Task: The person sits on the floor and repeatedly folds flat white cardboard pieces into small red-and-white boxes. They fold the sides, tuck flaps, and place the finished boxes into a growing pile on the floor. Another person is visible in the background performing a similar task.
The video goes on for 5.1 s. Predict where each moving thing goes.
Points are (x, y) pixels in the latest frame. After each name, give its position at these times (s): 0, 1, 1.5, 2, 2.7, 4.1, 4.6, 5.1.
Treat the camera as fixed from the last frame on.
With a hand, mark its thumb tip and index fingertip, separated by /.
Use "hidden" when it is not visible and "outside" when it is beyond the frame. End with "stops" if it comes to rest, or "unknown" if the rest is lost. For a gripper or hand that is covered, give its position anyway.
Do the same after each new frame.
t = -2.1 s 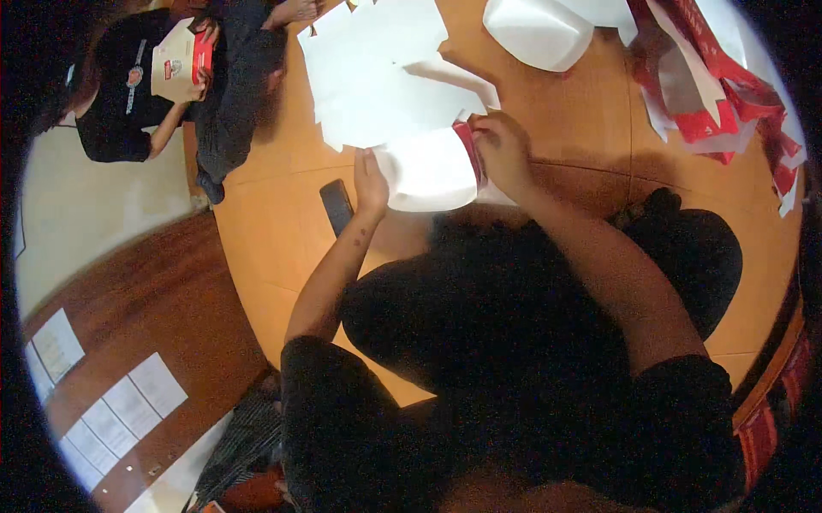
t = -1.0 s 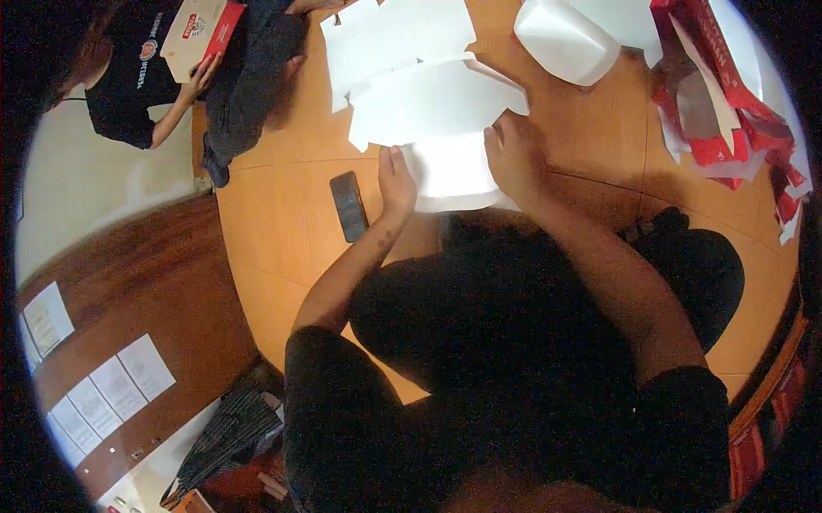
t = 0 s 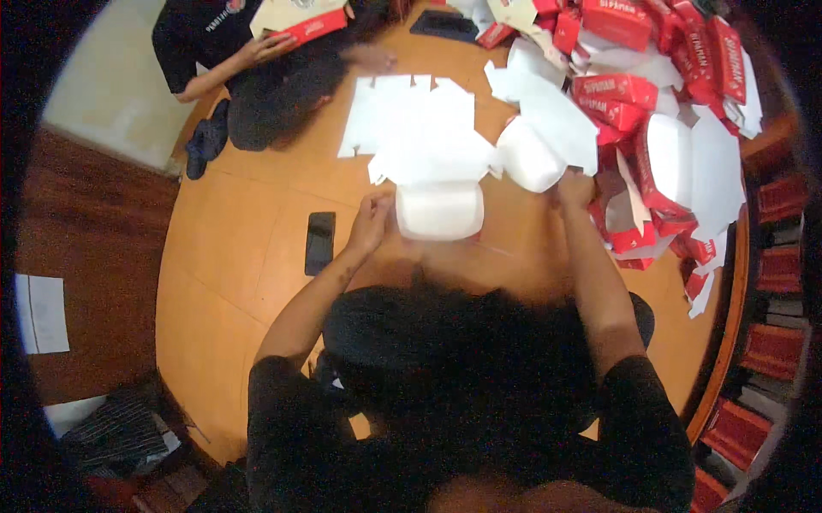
red-and-white open box stack: (439, 195) (439, 195) (439, 195) (439, 195) (439, 195) (439, 195) (439, 208) (469, 212)
red-and-white cardboard box: (542, 144) (530, 326) (500, 398) (506, 404) (507, 414) (516, 339) (514, 175) (499, 195)
left hand: (383, 205)/(379, 203) (493, 328)/(505, 312) (412, 433)/(417, 394) (432, 376)/(442, 351) (453, 387)/(452, 377) (410, 349)/(427, 328) (403, 239)/(404, 220) (445, 246)/(443, 238)
right hand: (554, 179)/(560, 179) (561, 321)/(548, 307) (555, 385)/(546, 363) (570, 388)/(566, 358) (579, 382)/(558, 383) (560, 317)/(561, 292) (522, 184)/(514, 177) (506, 189)/(512, 179)

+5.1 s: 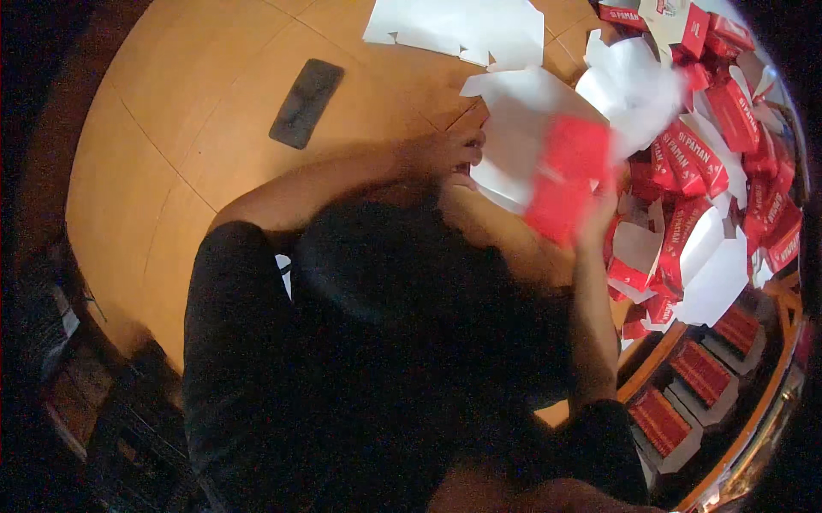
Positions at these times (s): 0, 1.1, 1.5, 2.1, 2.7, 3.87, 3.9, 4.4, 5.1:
red-and-white open box stack: (511, 156) (498, 157) (498, 158) (494, 176) (484, 177) (490, 187) (491, 187) (496, 194) hidden
red-and-white cardboard box: (572, 173) (550, 157) (555, 151) (553, 151) (543, 158) (531, 153) (531, 152) (532, 158) (605, 224)
red-and-white cardboard box: (697, 250) (697, 250) (697, 250) (697, 250) (697, 250) (697, 250) (697, 250) (697, 250) (714, 283)
left hand: (478, 183)/(475, 170) (480, 190)/(483, 179) (480, 184)/(485, 179) (481, 157)/(494, 150) (469, 152)/(485, 149) (496, 136)/(499, 111) (496, 135)/(498, 112) (495, 109)/(478, 106) (561, 114)/(543, 114)
right hand: (579, 171)/(584, 163) (582, 169)/(596, 158) (529, 155)/(537, 149) (512, 149)/(518, 156) (498, 144)/(500, 159) (573, 171)/(569, 167) (573, 170)/(569, 166) (576, 170)/(566, 170) (695, 309)/(692, 301)

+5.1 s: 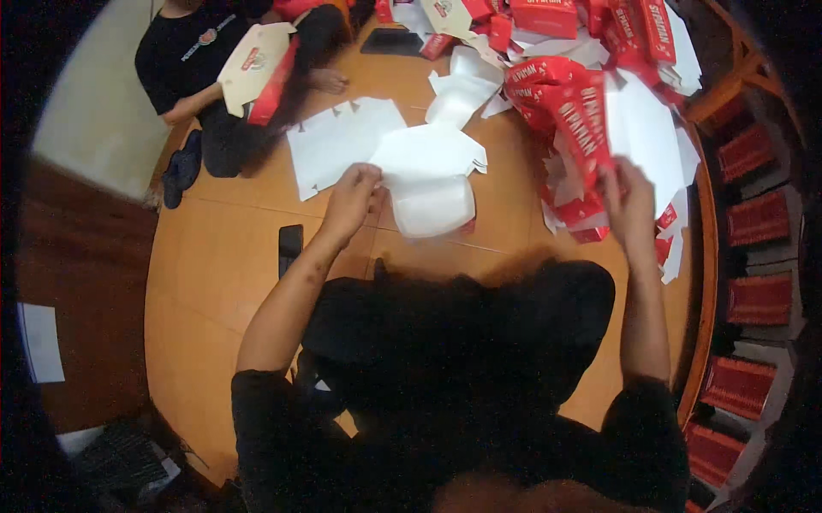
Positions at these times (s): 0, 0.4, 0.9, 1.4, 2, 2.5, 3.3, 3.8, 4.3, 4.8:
red-and-white cardboard box: (614, 135) (519, 183) (615, 168) (537, 243) (467, 369) (460, 379) (364, 295) (455, 329) (469, 369) (552, 191)
red-and-white cardboard box: hidden hidden (522, 230) (522, 230) (522, 230) (522, 230) (596, 163) (606, 141) stops
left hand: (378, 169)/(383, 174) (464, 201)/(450, 190) (564, 185)/(559, 173) (495, 288)/(472, 221) (420, 351)/(410, 334) (403, 358)/(399, 348) (287, 316)/(312, 298) (394, 300)/(394, 286) (418, 349)/(415, 340) (393, 246)/(390, 216)
right hand: (604, 170)/(602, 168) (545, 278)/(538, 269) (662, 266)/(682, 244) (592, 253)/(594, 227) (543, 324)/(525, 323) (555, 332)/(532, 324) (641, 182)/(646, 167) (517, 285)/(498, 283) (524, 340)/(521, 330) (540, 233)/(527, 220)

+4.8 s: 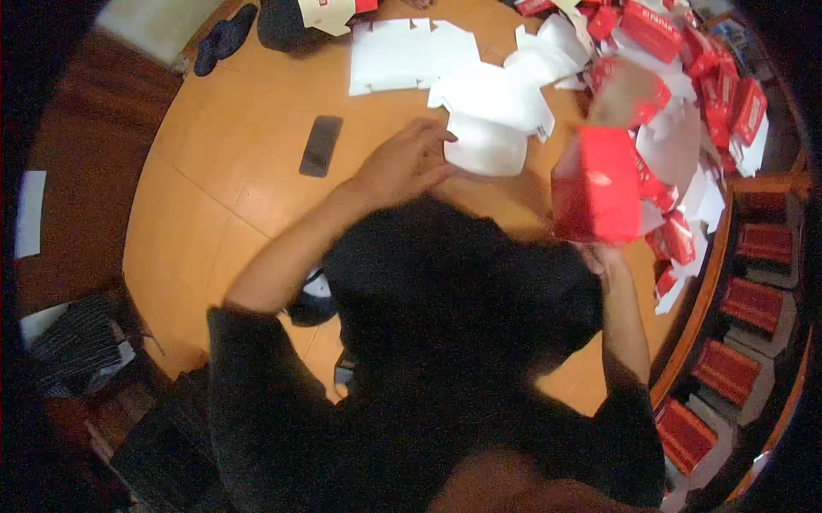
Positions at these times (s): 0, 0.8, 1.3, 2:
red-and-white open box stack: (483, 167) (481, 153) (479, 152) (471, 148)
red-and-white cardboard box: (488, 128) (485, 139) (483, 143) (475, 142)
red-and-white cardboard box: (601, 180) (526, 130) (531, 142) (507, 127)
left hand: (448, 170)/(452, 140) (471, 175)/(475, 168) stops
right hand: (580, 211)/(569, 195) (555, 153)/(563, 148) (557, 155)/(571, 153) (489, 173)/(495, 174)

